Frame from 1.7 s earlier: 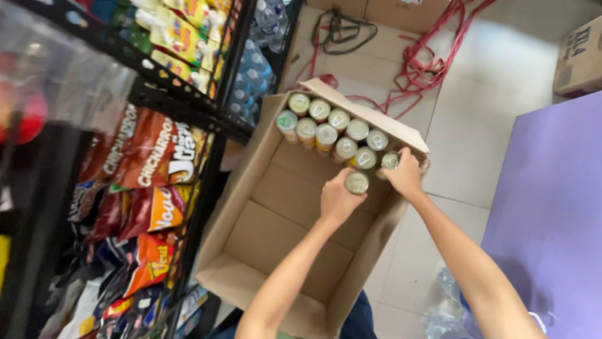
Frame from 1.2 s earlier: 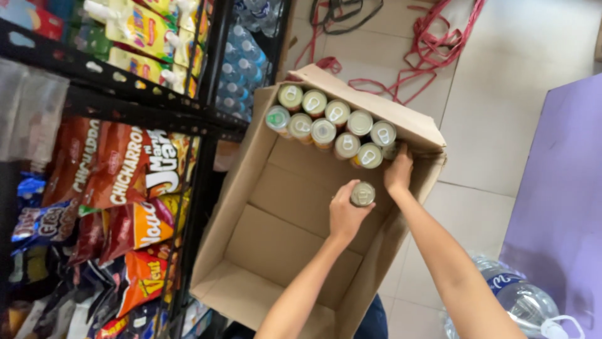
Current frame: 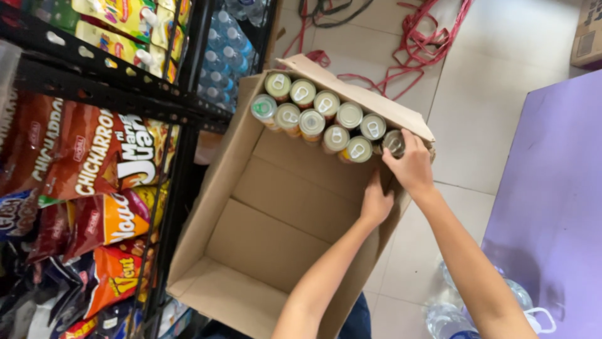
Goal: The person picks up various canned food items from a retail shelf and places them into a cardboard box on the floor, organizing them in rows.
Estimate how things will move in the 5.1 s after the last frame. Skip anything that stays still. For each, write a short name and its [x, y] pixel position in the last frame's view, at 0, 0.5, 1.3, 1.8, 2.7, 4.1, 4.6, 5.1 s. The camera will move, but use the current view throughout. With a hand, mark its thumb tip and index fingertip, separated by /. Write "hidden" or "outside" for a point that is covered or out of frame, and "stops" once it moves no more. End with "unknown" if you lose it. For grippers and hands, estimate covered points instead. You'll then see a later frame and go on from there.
dark-label pull-tab can: [393, 144] [392, 144] [384, 135] stops
left hand: [391, 189]/[377, 166] [393, 178]/[376, 151] [365, 252]/[351, 243] unknown
right hand: [386, 150]/[404, 129] [397, 158]/[406, 136] [417, 212]/[427, 194] unknown

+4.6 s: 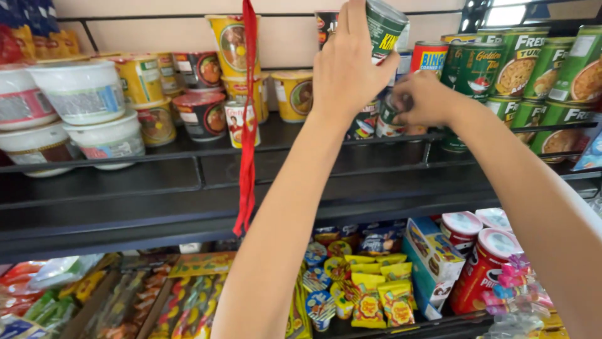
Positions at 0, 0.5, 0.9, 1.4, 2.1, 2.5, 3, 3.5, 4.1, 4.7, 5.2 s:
King Cup sardines can: [384, 30] [412, 82] [521, 258] outside outside outside outside outside outside outside outside
King Cup sardines can: [392, 115] [451, 110] outside outside outside outside outside outside outside outside outside
left hand: [394, 52]/outside [408, 101]/[398, 43] [558, 278]/[529, 206] outside outside outside outside outside outside outside outside
right hand: [398, 121]/[403, 108] [461, 83]/[494, 74] outside outside outside outside outside outside outside outside outside

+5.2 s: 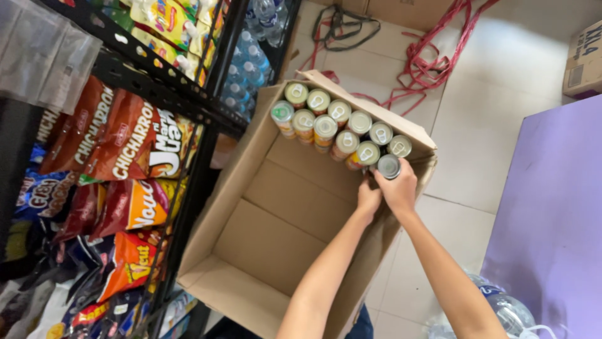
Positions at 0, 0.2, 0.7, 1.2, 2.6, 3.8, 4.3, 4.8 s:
King Cup sardines can: [388, 167] [388, 167] [384, 167] [386, 168] [382, 185] stops
left hand: [384, 182]/[370, 167] [382, 186]/[372, 168] [380, 186]/[375, 169] [376, 194]/[358, 181] unknown

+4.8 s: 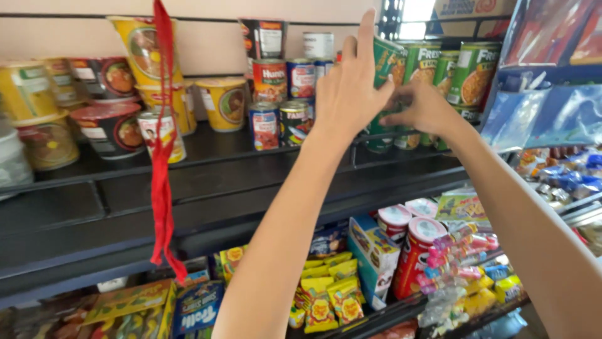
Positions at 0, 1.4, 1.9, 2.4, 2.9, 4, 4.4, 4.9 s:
green Golden Town can: [388, 64] outside outside outside outside outside outside outside
green Golden Town can: [381, 130] outside outside outside outside outside outside hidden
left hand: [389, 82]/[365, 8] outside outside outside outside outside outside outside
right hand: [384, 123]/[391, 107] outside outside outside outside outside outside outside

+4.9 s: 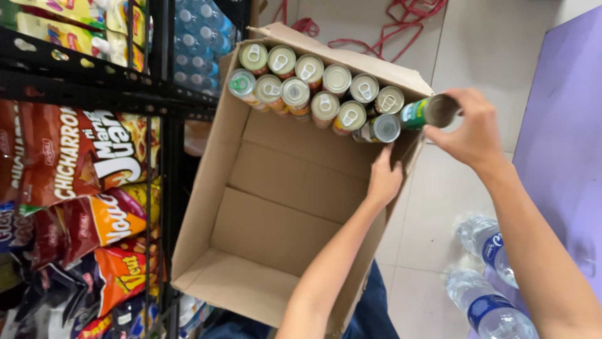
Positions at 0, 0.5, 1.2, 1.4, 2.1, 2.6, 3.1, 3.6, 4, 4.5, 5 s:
King Cup sardines can: [385, 128] [385, 128] [385, 128] [385, 128] [385, 132] [385, 138] [388, 140] [385, 137] [389, 137] [380, 142] [380, 142]
green Golden Town can: [429, 112] [413, 116] [404, 127] stops
left hand: [398, 161]/[391, 139] [393, 160]/[388, 133] [392, 163]/[386, 139] [400, 156]/[387, 141] [368, 131]/[378, 125] [368, 137]/[381, 131] [376, 141]/[394, 130] [367, 149]/[394, 152] [375, 139]/[383, 130] [365, 157]/[379, 160] [288, 162]/[274, 160]
right hand: [430, 125]/[446, 95] [411, 130]/[423, 98] [423, 133]/[445, 96] [426, 135]/[440, 100] [427, 140]/[438, 105] [424, 142]/[440, 112] [420, 144]/[444, 116] [418, 144]/[446, 121] [418, 145]/[447, 123] [427, 147]/[454, 124] [377, 160]/[384, 132]

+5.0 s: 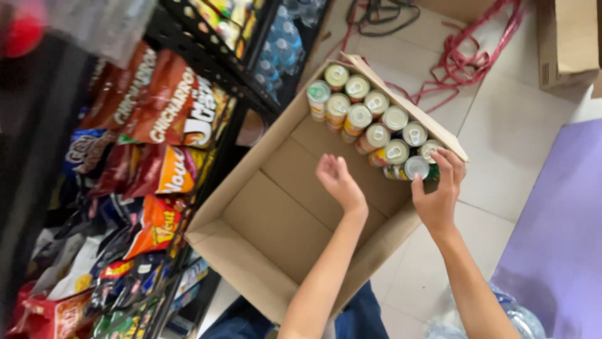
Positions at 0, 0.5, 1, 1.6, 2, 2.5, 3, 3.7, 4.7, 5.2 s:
left hand: [339, 160]/[327, 156] [172, 182]/[82, 152] unknown
right hand: [419, 174]/[433, 153] [297, 168]/[275, 98] unknown

